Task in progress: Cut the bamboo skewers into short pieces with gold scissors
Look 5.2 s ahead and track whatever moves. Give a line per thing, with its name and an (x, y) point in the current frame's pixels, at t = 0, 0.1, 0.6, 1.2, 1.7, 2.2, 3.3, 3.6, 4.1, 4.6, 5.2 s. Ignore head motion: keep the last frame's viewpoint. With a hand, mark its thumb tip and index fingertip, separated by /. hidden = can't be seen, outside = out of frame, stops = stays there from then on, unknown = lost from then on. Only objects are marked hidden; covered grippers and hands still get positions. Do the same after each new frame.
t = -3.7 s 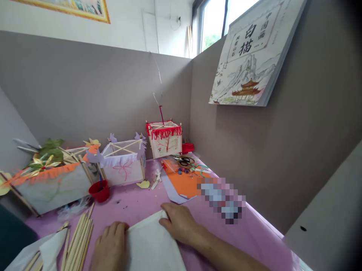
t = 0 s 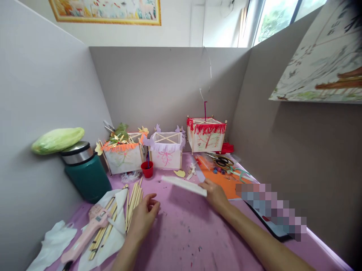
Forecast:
white paper-covered panel: (184, 185) (191, 178) (184, 211) (189, 199) (191, 214) (188, 220) (185, 225) (183, 220) (184, 212) (183, 222) (183, 222)
bunch of bamboo skewers: (134, 199) (134, 199) (134, 199) (134, 199) (134, 199) (134, 199) (134, 199) (134, 199) (134, 199) (134, 199) (130, 190)
left hand: (159, 203)/(156, 196) (159, 203)/(156, 195) (165, 208)/(159, 191) (167, 206)/(162, 192) (171, 218)/(163, 227) (162, 210)/(163, 207) (161, 207)/(167, 208) (165, 206)/(171, 208) (166, 204)/(172, 207) (151, 200)/(157, 197) (132, 203)/(137, 195)
right hand: (201, 192)/(197, 195) (202, 190)/(197, 194) (195, 200)/(192, 202) (201, 200)/(198, 205) (201, 212)/(202, 217) (201, 211)/(202, 213) (200, 205)/(197, 205) (199, 209)/(194, 201) (197, 199)/(197, 204) stops

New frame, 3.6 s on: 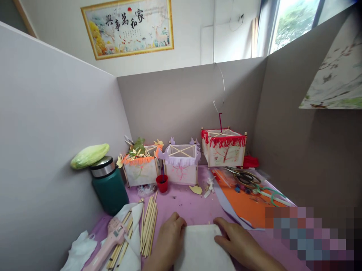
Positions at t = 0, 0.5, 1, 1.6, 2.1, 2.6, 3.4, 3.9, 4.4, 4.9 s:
white paper-covered panel: (203, 250) (203, 240) (202, 253) (202, 253) (202, 253) (202, 253) (202, 253) (202, 253) (208, 257) (223, 251)
bunch of bamboo skewers: (149, 225) (149, 225) (149, 225) (146, 205) (147, 222) stops
left hand: (181, 227)/(188, 230) (182, 224)/(189, 228) (166, 218)/(172, 214) (148, 219)/(152, 210) (180, 229)/(185, 228) (181, 227)/(184, 228) (183, 231)/(187, 235) (175, 224)/(178, 227) (180, 219)/(182, 224) outside
right hand: (220, 236)/(214, 224) (217, 223)/(218, 229) (217, 223)/(218, 228) (217, 223)/(218, 228) (217, 222)/(218, 228) (217, 223)/(217, 229) (209, 212)/(199, 201) (195, 209)/(188, 205) (216, 216)/(219, 221) (234, 216)/(237, 221)

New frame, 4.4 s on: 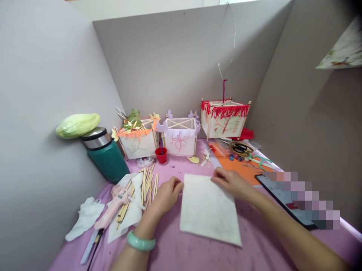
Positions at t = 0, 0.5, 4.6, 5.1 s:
white paper-covered panel: (208, 206) (220, 202) (211, 210) (211, 210)
pink hot glue gun: (116, 203) (116, 203) (116, 204) (107, 206)
left hand: (180, 182)/(182, 186) (172, 235)/(179, 233) (113, 223)/(115, 216) (90, 225)/(96, 220)
right hand: (213, 178)/(215, 182) (229, 177)/(230, 181) unknown

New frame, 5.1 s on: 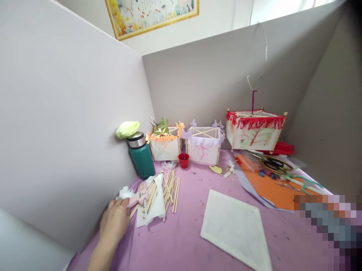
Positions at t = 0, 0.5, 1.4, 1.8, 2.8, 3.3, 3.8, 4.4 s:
pink hot glue gun: (137, 196) (129, 192) (124, 201) (110, 199) hidden hidden (107, 233) (119, 229)
crumpled white tissue: (124, 193) (124, 193) (124, 193) (124, 193) (118, 202) (124, 195) (128, 192) (128, 192)
left hand: (127, 207)/(131, 205) (125, 199)/(126, 195) (113, 208)/(114, 202) (92, 220)/(92, 207) unknown

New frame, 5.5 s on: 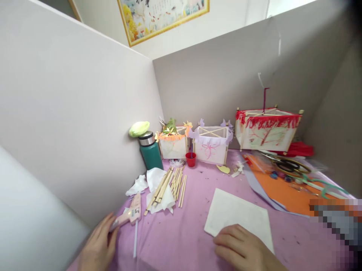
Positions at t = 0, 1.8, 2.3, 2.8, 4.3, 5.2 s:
white paper-covered panel: (239, 218) (239, 218) (239, 218) (239, 218) (232, 215) (218, 164)
gold-handled scissors: (288, 166) (288, 166) (277, 159) (282, 171) (283, 192) (269, 195)
small black scissors: hidden (262, 176) (251, 174) stops
left hand: (117, 228)/(117, 217) (195, 178)/(192, 181) (194, 178)/(192, 181) (192, 176)/(192, 180) (208, 184)/(214, 184) (217, 196)/(223, 189)
right hand: (227, 257)/(215, 254) (266, 179)/(271, 181) (277, 161)/(281, 158) (286, 177)/(281, 172) (266, 189)/(267, 185) (258, 195)/(257, 185)

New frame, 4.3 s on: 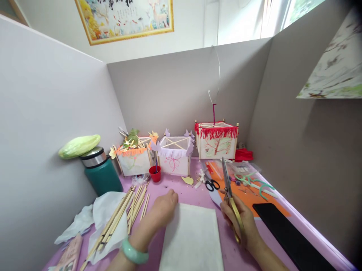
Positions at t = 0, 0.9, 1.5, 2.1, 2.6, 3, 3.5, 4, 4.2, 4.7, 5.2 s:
white paper-covered panel: (191, 237) (179, 180) stops
gold-handled scissors: (231, 202) (222, 207) (220, 212) (218, 213) (215, 211) stops
bunch of bamboo skewers: (139, 203) (139, 203) (139, 203) (139, 203) (144, 204) (137, 202) (128, 218) (132, 216) (136, 212) (138, 215) (145, 207)
left hand: (169, 204)/(176, 203) (165, 232)/(175, 217) (142, 249)/(155, 228) (122, 214)/(125, 217) (146, 206)/(142, 202) (145, 198)/(144, 197) (144, 196)/(143, 194) (144, 194)/(143, 193) (148, 195)/(149, 194) (151, 195)/(150, 200) (161, 186)/(156, 189)
right hand: (218, 202)/(220, 196) (212, 209)/(213, 197) (210, 217)/(211, 202) (209, 217)/(209, 202) (208, 219)/(208, 204) stops

